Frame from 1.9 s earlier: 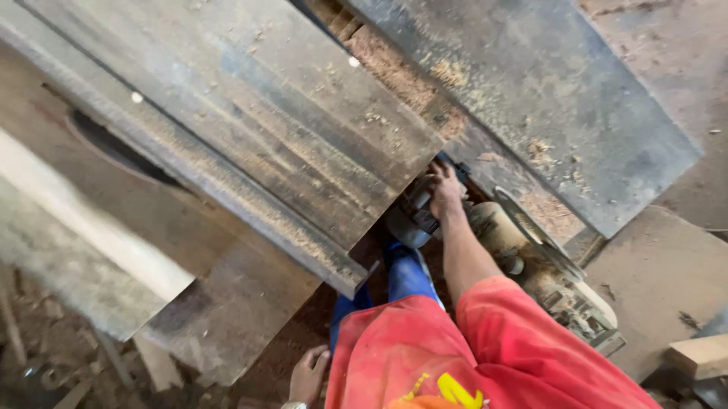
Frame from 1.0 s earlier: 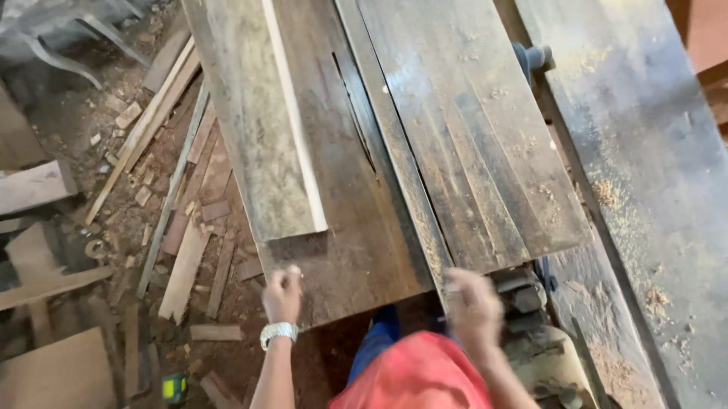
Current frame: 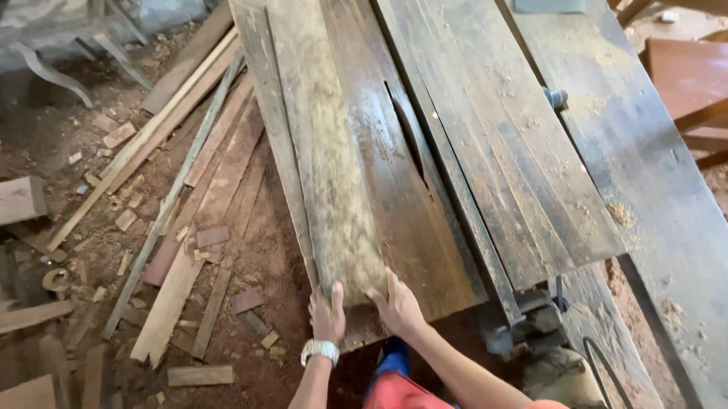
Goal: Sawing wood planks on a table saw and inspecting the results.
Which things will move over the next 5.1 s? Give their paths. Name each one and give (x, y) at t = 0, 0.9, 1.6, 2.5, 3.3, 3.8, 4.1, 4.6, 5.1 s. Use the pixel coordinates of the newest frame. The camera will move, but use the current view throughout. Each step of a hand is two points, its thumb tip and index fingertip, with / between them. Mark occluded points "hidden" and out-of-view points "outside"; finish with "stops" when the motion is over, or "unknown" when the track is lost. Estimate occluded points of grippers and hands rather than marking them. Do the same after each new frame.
thick wooden plank: (328, 153) (419, 289) (494, 396) (483, 397) (499, 403) (493, 403) (490, 397) (467, 398) (400, 314)
left hand: (339, 287)/(317, 285) (413, 404)/(431, 399) outside (454, 390)/(468, 369) (499, 380)/(529, 376) (450, 324)/(433, 300) (445, 326)/(437, 307) (447, 346)/(456, 344) (387, 334)/(393, 326)
right hand: (371, 293)/(389, 268) outside outside outside unknown

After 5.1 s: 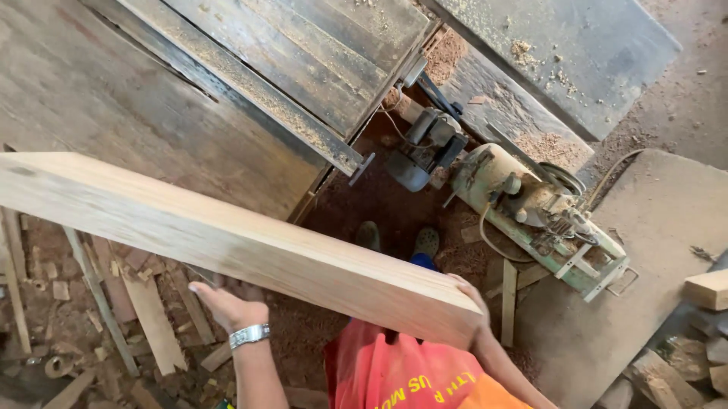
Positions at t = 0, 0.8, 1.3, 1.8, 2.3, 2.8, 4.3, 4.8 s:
thick wooden plank: (233, 244) (215, 239) stops
long metal saw fence: (239, 74) (253, 100) (250, 97) (252, 98) (249, 96) (255, 94) (259, 110) (263, 111)
left hand: (187, 287)/(218, 264) (330, 152)/(315, 182) (303, 141)/(299, 152) (304, 146)/(295, 152) (301, 145)/(294, 151) (299, 144)/(289, 146) (305, 145)/(295, 147) (304, 143)/(297, 146)
right hand: (460, 285)/(450, 275) (371, 155)/(362, 177) (375, 160)/(360, 192) (376, 159)/(363, 184) (364, 166)/(370, 160) (366, 168)/(368, 172) (350, 187)/(371, 153) (353, 187)/(374, 152)

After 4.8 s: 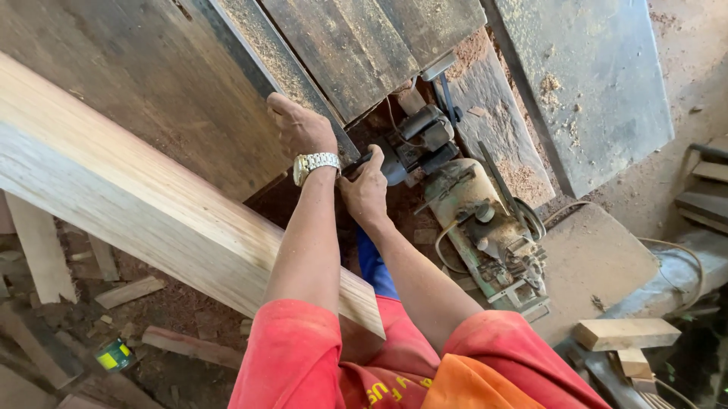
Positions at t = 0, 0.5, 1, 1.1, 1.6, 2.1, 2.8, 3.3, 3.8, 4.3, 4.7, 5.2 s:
thick wooden plank: (159, 202) (137, 198) (181, 201) (167, 198) (326, 273) (346, 267) (338, 237) (328, 240) (301, 256) hidden hidden outside
long metal saw fence: (271, 57) (269, 118) stops
left hand: (297, 106)/(287, 106) (288, 100)/(260, 96) (128, 191)/(131, 168) (127, 200)/(133, 180) (182, 218)/(179, 183) (220, 202)/(232, 168) (232, 180)/(241, 151) (313, 212)/(350, 203) (279, 262)/(332, 231) outside unknown
right hand: (336, 177)/(374, 146) (395, 268)/(380, 260) (397, 291)/(389, 278) (396, 284)/(386, 272) (512, 344)/(491, 327) (487, 358)/(468, 343) (476, 355)/(459, 343) unknown

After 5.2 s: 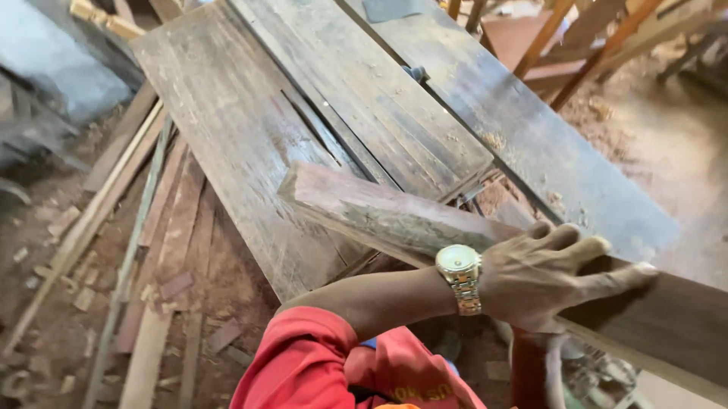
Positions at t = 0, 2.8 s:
thick wooden plank: (523, 261) (430, 324)
left hand: (574, 347)/(649, 265) (383, 211)/(367, 209)
right hand: (581, 295)/(577, 270) outside

